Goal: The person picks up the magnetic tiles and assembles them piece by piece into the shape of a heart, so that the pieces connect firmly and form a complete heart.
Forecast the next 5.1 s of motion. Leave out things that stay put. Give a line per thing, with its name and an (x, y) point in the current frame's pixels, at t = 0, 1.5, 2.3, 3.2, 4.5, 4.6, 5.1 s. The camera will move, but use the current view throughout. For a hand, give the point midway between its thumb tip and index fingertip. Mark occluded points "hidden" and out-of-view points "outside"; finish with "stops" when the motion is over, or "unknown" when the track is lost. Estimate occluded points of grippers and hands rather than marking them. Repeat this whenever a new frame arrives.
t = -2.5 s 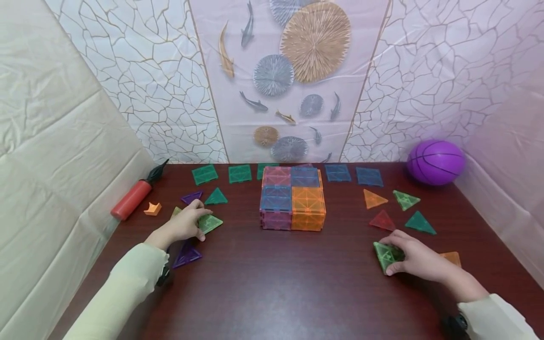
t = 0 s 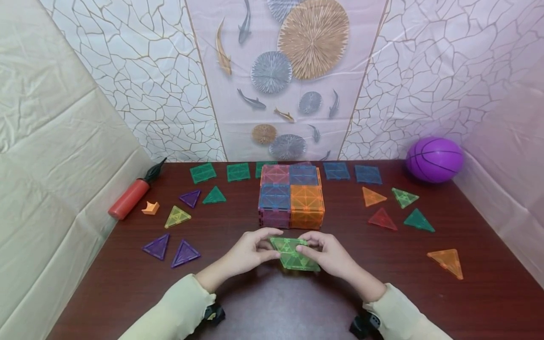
light green triangle tile: (286, 247) (305, 243) (303, 241) (297, 238) stops
light green triangle tile: (303, 260) (321, 256) (319, 253) (314, 252) (311, 244) stops
purple triangle tile: (184, 254) (187, 251) (211, 250) (271, 244) (282, 243) stops
left hand: (287, 243) (199, 247) (224, 244) (280, 238) (290, 239) (290, 239) (283, 236)
right hand: (301, 244) (319, 240) (317, 239) (312, 237) (311, 238) (311, 238) (317, 236)

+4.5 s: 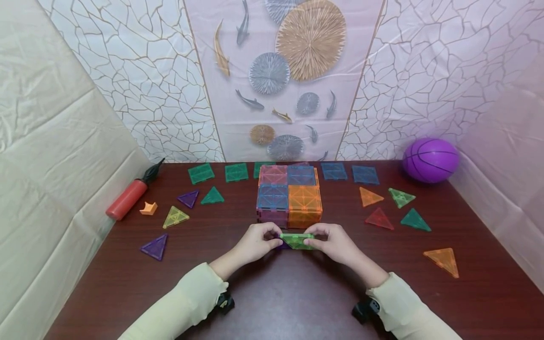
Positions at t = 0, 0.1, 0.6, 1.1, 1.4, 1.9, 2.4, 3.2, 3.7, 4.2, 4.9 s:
purple triangle tile: (156, 247) (156, 247) (156, 247) (156, 247) (156, 247) (158, 246) (156, 246) (157, 244) (183, 231) (232, 238) (282, 255)
orange triangle tile: (444, 259) (444, 259) (444, 259) (444, 259) (443, 259) (443, 259) (442, 258) (430, 251) (387, 235) (348, 229) (308, 247)
left hand: (288, 239) (288, 239) (281, 235) (214, 226) (181, 227) (173, 237) (170, 244) (172, 241) (197, 226) (245, 234) (292, 252)
right hand: (308, 238) (308, 238) (315, 235) (377, 233) (414, 237) (441, 249) (442, 258) (425, 250) (385, 232) (348, 225) (309, 242)

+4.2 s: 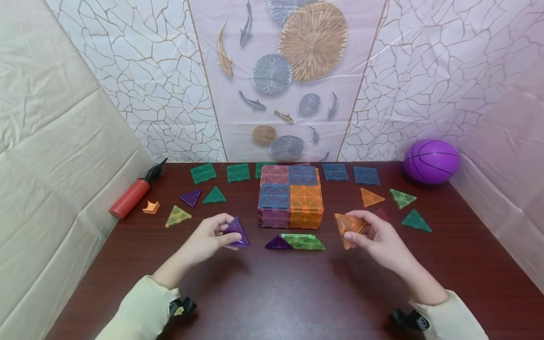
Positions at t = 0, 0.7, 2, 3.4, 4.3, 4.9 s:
purple triangle tile: (236, 233) (284, 252) (274, 259) (266, 260) (272, 257) (282, 258)
orange triangle tile: (349, 228) (310, 245) (290, 253) (280, 251) (287, 248) (297, 247)
red triangle tile: (381, 214) (381, 214) (381, 214) (377, 220) (357, 229) (326, 246)
left hand: (247, 233) (294, 251) (286, 254) (278, 253) (284, 251) (294, 250)
right hand: (349, 224) (311, 241) (345, 232) (377, 217) (353, 226) (324, 243)

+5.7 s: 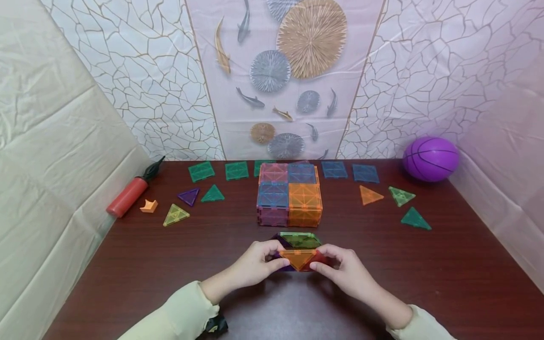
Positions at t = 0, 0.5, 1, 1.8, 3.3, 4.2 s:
orange triangle tile: (298, 258) (299, 266) stops
red triangle tile: (315, 263) (317, 268) (315, 271) stops
blue square tile: (366, 173) (366, 173) (366, 173) (366, 173) (362, 172) (352, 192)
right hand: (314, 261) (315, 270) (320, 262) (367, 166) (369, 172) (366, 196)

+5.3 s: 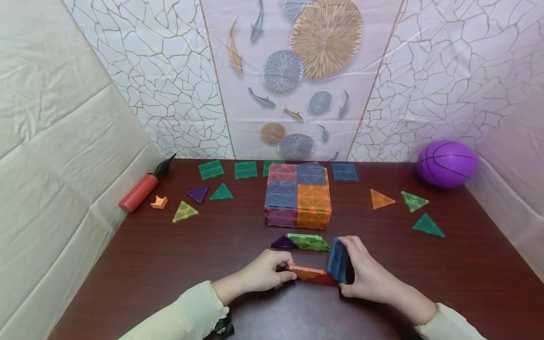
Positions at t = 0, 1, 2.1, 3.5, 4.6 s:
left hand: (299, 275) (295, 234) (303, 240) (296, 270) (294, 274)
right hand: (341, 259) (339, 258) (335, 257) (334, 259) (350, 177)

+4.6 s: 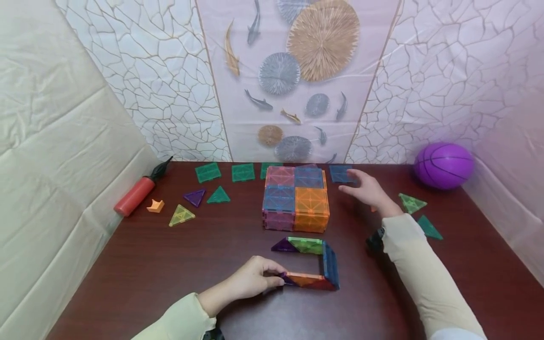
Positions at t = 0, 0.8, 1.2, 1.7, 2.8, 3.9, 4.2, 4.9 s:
blue square tile: (341, 174) (342, 188) (343, 189) (344, 188) (342, 216) (311, 232) (302, 252) (305, 256)
right hand: (348, 179) (348, 191) (348, 187) (351, 188) (343, 217) (312, 235) (302, 252) (305, 258)

